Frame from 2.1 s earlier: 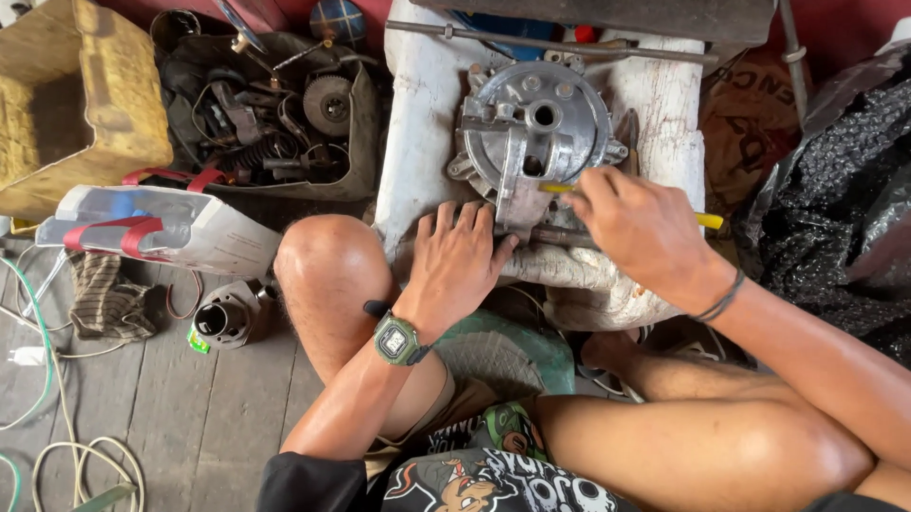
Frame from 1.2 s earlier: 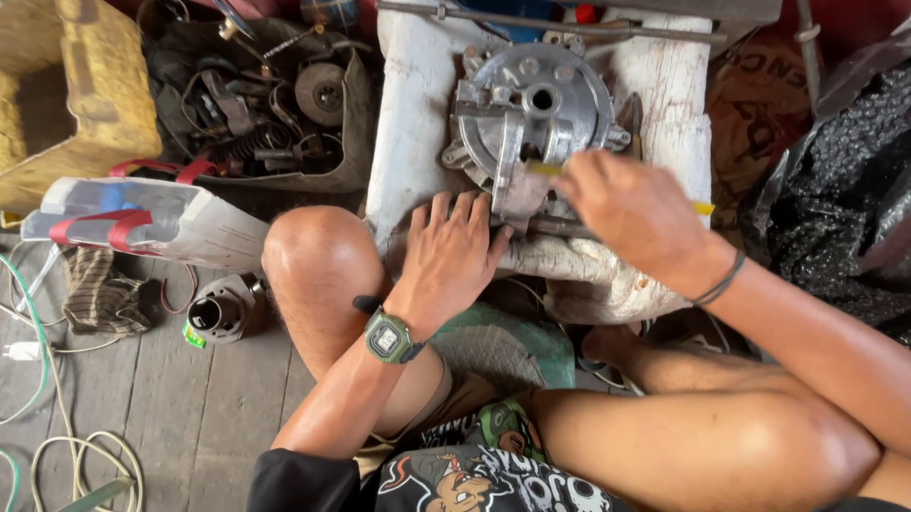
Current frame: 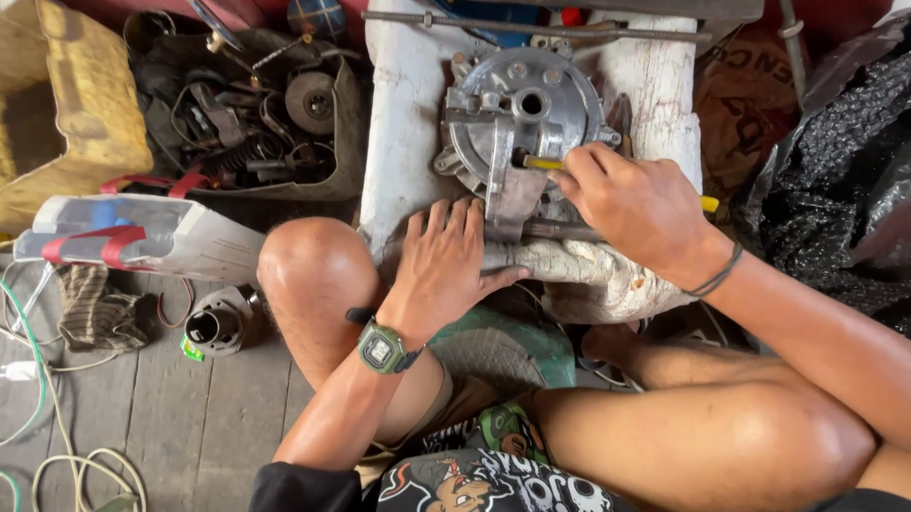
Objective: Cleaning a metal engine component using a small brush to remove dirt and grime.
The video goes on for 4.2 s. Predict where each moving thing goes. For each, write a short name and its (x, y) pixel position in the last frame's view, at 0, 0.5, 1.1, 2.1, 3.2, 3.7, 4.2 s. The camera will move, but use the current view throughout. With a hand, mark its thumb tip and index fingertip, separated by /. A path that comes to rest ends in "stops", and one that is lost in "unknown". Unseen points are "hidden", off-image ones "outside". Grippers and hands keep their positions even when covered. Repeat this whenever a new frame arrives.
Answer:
small yellow-handled brush: (621, 183) (607, 198) (611, 191) (600, 215) (604, 210) (617, 181) (612, 186)
left hand: (521, 268)/(472, 206) (506, 282)/(474, 202) (505, 281)/(474, 202) (506, 280)/(475, 200) (514, 279)/(479, 199) stops

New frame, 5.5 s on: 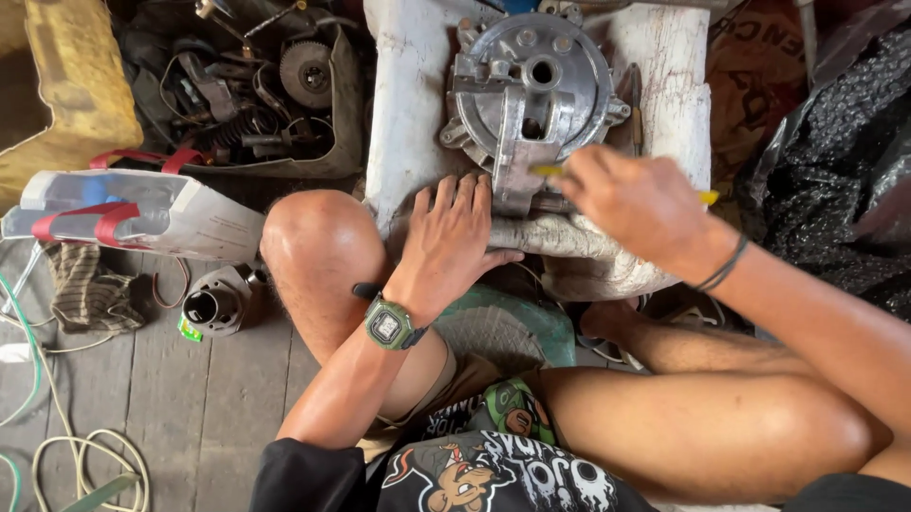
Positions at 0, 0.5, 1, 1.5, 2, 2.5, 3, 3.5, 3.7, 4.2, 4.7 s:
small yellow-handled brush: (623, 183) (605, 194) (610, 173) (585, 151) (631, 122) (645, 80) (605, 116) (609, 105) (640, 71) (629, 64) (620, 74)
left hand: (516, 256)/(481, 176) (526, 218)/(523, 170) (534, 208)/(532, 181) (522, 196)/(500, 184) (538, 193)/(518, 183) (524, 205)/(489, 150) (526, 210)/(492, 165) (528, 211)/(493, 169) (524, 213)/(494, 173) stops
right hand: (571, 175)/(591, 157) (562, 214)/(567, 192) (580, 195)/(596, 176) (608, 154)/(649, 115) (638, 118)/(655, 70) (669, 48)/(673, 52) (607, 118)/(623, 78) (615, 96)/(634, 34) (634, 74)/(644, 41) (624, 70)/(627, 49) (613, 87)/(625, 35)

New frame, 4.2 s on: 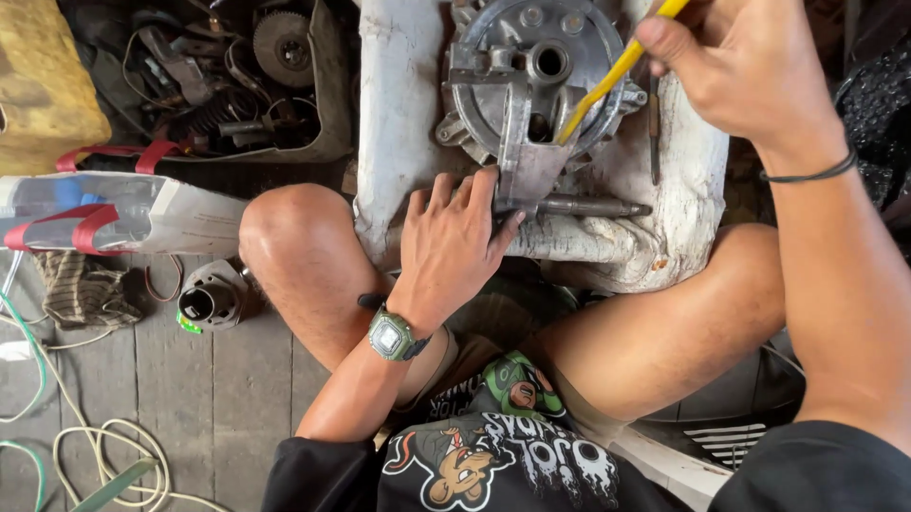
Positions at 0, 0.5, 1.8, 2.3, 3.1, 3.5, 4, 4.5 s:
small yellow-handled brush: (633, 53) (624, 63) (619, 18) (634, 25) (657, 5) (582, 81) (583, 102) (583, 95)
right hand: (628, 59)/(632, 35) (615, 77)/(631, 17) (623, 15)/(624, 0) (629, 14)/(635, 8) (627, 29)/outside (579, 89)/(593, 40) (583, 101)/(594, 46) (590, 81)/(600, 29)

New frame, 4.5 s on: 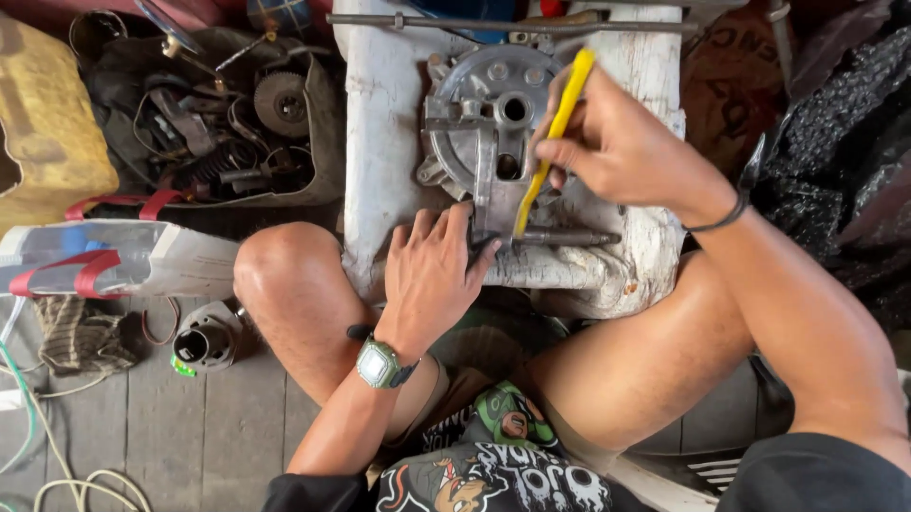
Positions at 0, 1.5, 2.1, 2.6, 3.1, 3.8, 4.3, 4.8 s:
small yellow-handled brush: (554, 138) (567, 112) (525, 140) (510, 142) (486, 106) (500, 85) (504, 76) (510, 77)
right hand: (559, 125)/(563, 81) (543, 125)/(561, 77) (522, 143)/(530, 97) (505, 148)/(505, 101) (480, 99)/(483, 78) (492, 67)/(494, 70) stops

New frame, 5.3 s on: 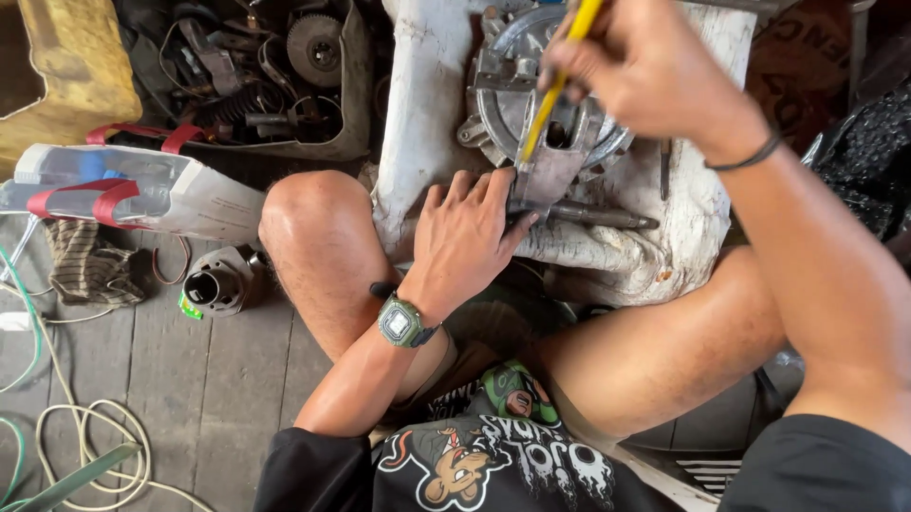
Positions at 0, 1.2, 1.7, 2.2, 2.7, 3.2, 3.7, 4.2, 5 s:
small yellow-handled brush: (568, 54) (579, 121) (611, 151) (609, 190) (624, 191) (636, 184) (643, 205) (621, 222) (622, 215)
left hand: (529, 213)/(500, 177) (521, 209)/(496, 178) (524, 204)/(507, 182) (493, 195)/(506, 162) (513, 199)/(482, 147) (518, 207)/(495, 174) (525, 208)/(504, 172) stops
right hand: (549, 68)/(557, 47) (556, 139)/(581, 98) (606, 156)/(632, 131) (607, 214)/(592, 171) (639, 209)/(604, 163) (624, 201)/(611, 163) (627, 209)/(619, 163) (620, 218)/(606, 169) (611, 228)/(596, 180)

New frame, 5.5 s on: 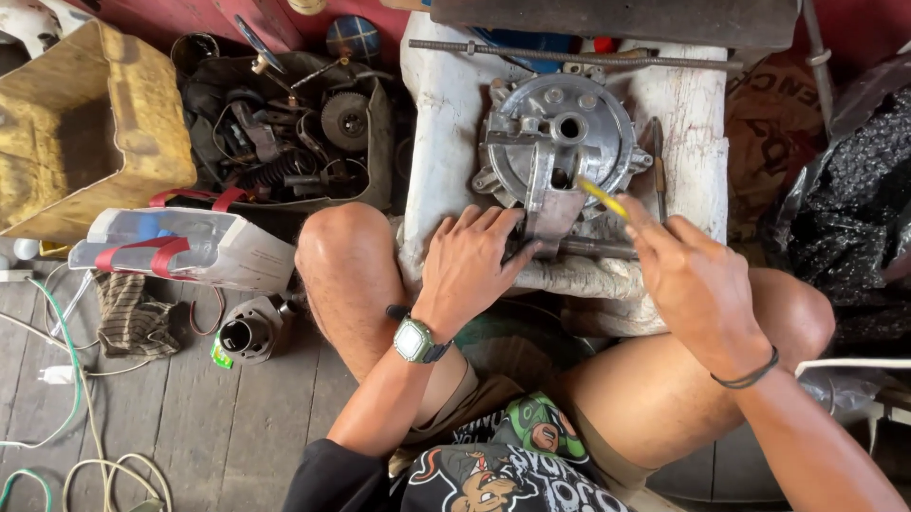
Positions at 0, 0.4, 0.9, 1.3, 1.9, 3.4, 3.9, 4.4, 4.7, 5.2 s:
small yellow-handled brush: (641, 225) (606, 265) (640, 229) (597, 264) (627, 245) (623, 261) (635, 240) (633, 243) (616, 266) (602, 269)
right hand: (624, 248)/(607, 207) (600, 275)/(582, 234) (626, 243)/(592, 209) (607, 271)/(584, 229) (623, 251)/(610, 213) (619, 266)/(602, 226) (614, 262)/(600, 223) (623, 264)/(608, 222) (619, 269)/(603, 225) (611, 266)/(589, 225)

